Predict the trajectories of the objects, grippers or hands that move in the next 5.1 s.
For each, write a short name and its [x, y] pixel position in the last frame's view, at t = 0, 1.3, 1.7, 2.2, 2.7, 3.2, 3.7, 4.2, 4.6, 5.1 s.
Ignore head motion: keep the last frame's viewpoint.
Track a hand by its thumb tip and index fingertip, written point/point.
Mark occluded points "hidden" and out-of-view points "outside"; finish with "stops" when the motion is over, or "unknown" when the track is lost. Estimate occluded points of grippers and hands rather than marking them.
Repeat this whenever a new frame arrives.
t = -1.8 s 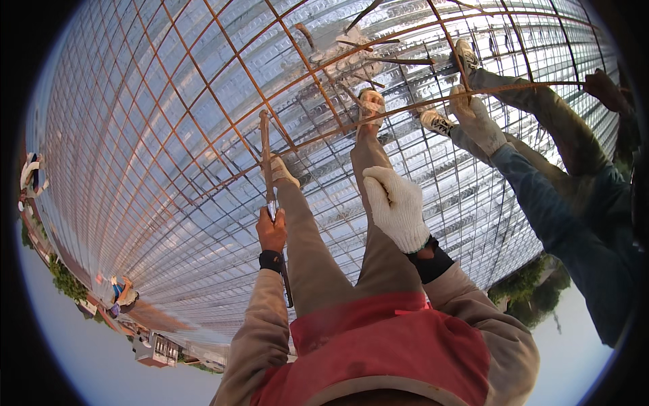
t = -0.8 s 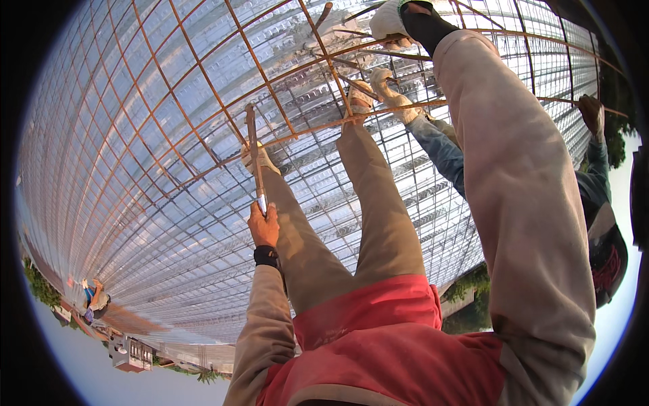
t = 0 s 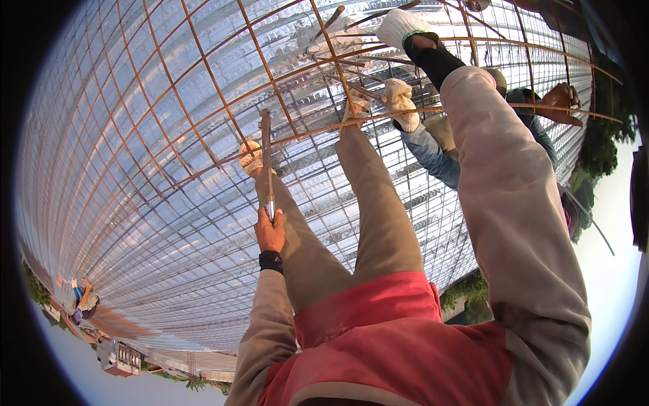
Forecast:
rusty rebar bending bar with chrome handle: [269, 193] [303, 149] [312, 158] [395, 217] [362, 261] [367, 251] [368, 234] [381, 157] [382, 144] [403, 146]
rusty steel wire mesh sheet: [157, 112] [186, 32] [186, 22] [194, 18] [184, 10] [177, 19] [177, 20] [186, 16] [183, 20] [179, 24]
left hand: [279, 210]/[271, 213] [317, 142]/[305, 129] [309, 126]/[294, 127] [312, 115]/[299, 116] [306, 110]/[292, 111] stops
right hand: [380, 22]/[378, 17] [319, 213]/[325, 213] [321, 216]/[327, 219] [380, 257]/[388, 261] [364, 301]/[374, 306] [370, 293]/[378, 298] [370, 287]/[372, 288] [375, 218]/[373, 223] [381, 196]/[379, 201] [416, 181]/[420, 174]

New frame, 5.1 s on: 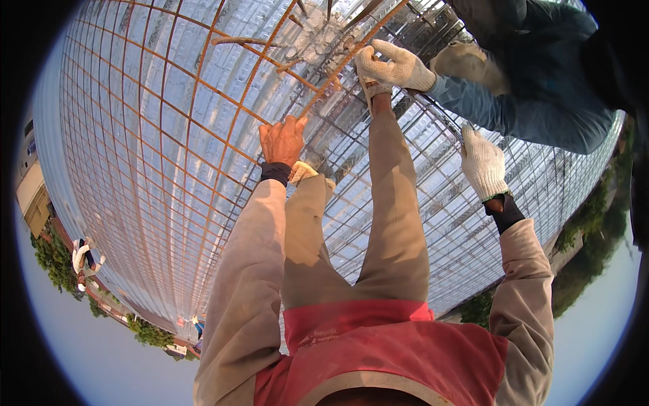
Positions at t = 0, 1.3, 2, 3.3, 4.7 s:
rusty rebar bending bar with chrome handle: [431, 108] [405, 143] [402, 170] [373, 164] [414, 151]
rusty steel wire mesh sheet: [154, 122] [159, 147] [170, 149] [177, 156] [178, 132]
left hand: [303, 120]/[292, 127] [308, 119]/[301, 115] [310, 192]/[308, 188] [286, 166]/[277, 159] [279, 191]/[275, 192]
right hand: [465, 145]/[467, 134] [425, 202]/[432, 199] [440, 229]/[448, 221] [397, 213]/[409, 221] [433, 202]/[440, 211]

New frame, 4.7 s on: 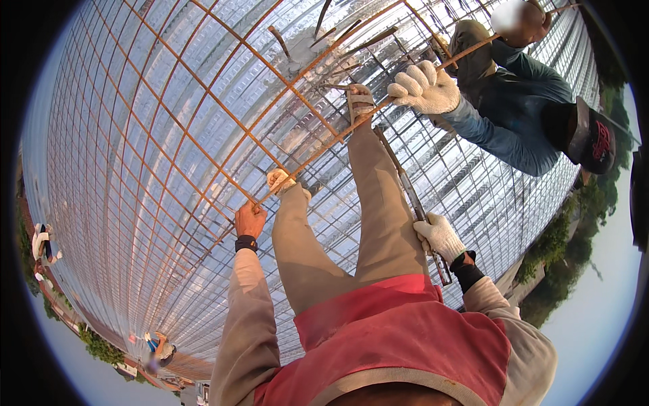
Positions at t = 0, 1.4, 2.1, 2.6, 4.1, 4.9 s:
rusty rebar bending bar with chrome handle: [404, 179] [397, 200] [402, 188] [406, 185] [395, 191] [380, 207]
rusty steel wire mesh sheet: [162, 132] [158, 127] [157, 129] [159, 131] [162, 146] [163, 153]
left hand: [261, 209]/[256, 209] [264, 206]/[259, 207] [267, 194]/[261, 192] [267, 190]/[262, 186] [265, 185]/[259, 167] [287, 228]/[287, 217]
right hand: [418, 225]/[424, 233] [401, 241]/[404, 247] [409, 232]/[412, 236] [413, 230]/[416, 235] [412, 244]/[419, 243] [405, 261]/[411, 257]

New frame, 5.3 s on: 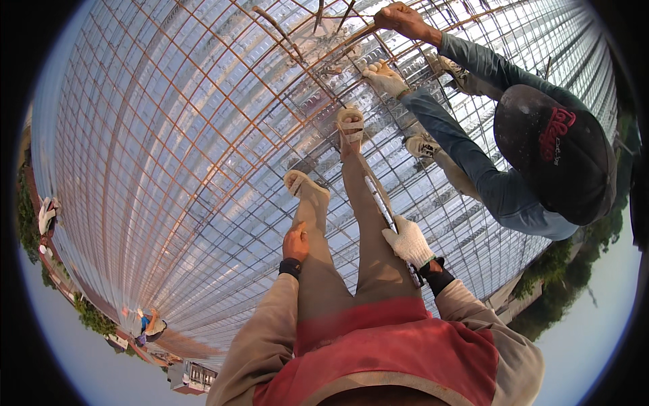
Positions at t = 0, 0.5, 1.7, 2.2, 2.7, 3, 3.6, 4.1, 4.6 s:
rusty rebar bending bar with chrome handle: [369, 183] [364, 189] [358, 188] [362, 184] [408, 132] [396, 92] [394, 116] [403, 165] [403, 212]
rusty steel wire mesh sheet: [177, 122] [177, 122] [177, 122] [177, 122] [177, 122] [177, 122] [220, 95] [187, 91] [191, 86]
left hand: [304, 232]/[304, 221] [305, 233]/[305, 223] [304, 234]/[304, 224] [305, 231]/[307, 224] [313, 232]/[313, 226] [290, 182]/[288, 175] [290, 149]/[288, 145] [284, 156]/[279, 160] [278, 164]/[273, 169]
right hand: [387, 233]/[394, 226] [382, 235]/[389, 219] [375, 234]/[386, 233] [381, 229]/[389, 227] [409, 206]/[409, 205] [391, 166]/[392, 166] [382, 188]/[384, 182] [396, 246]/[401, 239] [409, 282]/[422, 269]

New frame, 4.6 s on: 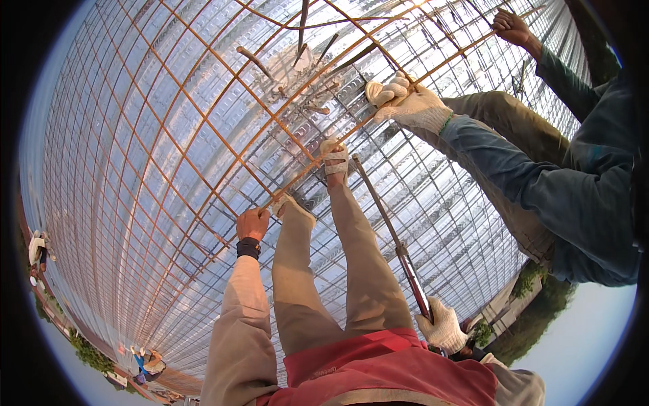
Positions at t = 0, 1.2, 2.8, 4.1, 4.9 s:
rusty rebar bending bar with chrome handle: [401, 250] [407, 219] [394, 227] [384, 264] [378, 267]
rusty steel wire mesh sheet: [167, 137] [171, 142] [154, 165] [151, 171] [156, 184]
left hand: [266, 209]/[261, 214] [263, 221]/[258, 228] [273, 209]/[267, 214] [274, 196]/[271, 199] [269, 189]/[267, 188]
right hand: [414, 318]/[425, 302] [426, 281]/[431, 275] [416, 289]/[421, 282] [406, 328]/[412, 305] [398, 327]/[405, 308]

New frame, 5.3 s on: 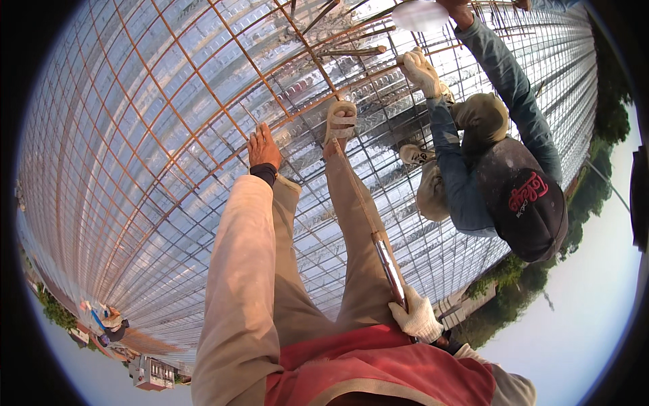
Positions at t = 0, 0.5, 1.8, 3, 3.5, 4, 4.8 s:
rusty rebar bending bar with chrome handle: [376, 235] [371, 225] [366, 215] [356, 200] [361, 198] [368, 195] [352, 193]
rusty steel wire mesh sheet: [157, 107] [132, 84] stops
left hand: [269, 144]/[262, 122] [266, 168]/[259, 143] [273, 255]/[268, 242] [275, 246]/[271, 235] outside outside [284, 179]/[287, 176]
right hand: [391, 306]/[397, 288] [388, 297]/[394, 268] [390, 285]/[394, 267] [384, 266]/[390, 246] [387, 262]/[391, 245] [392, 258]/[396, 243] [381, 264]/[387, 250]

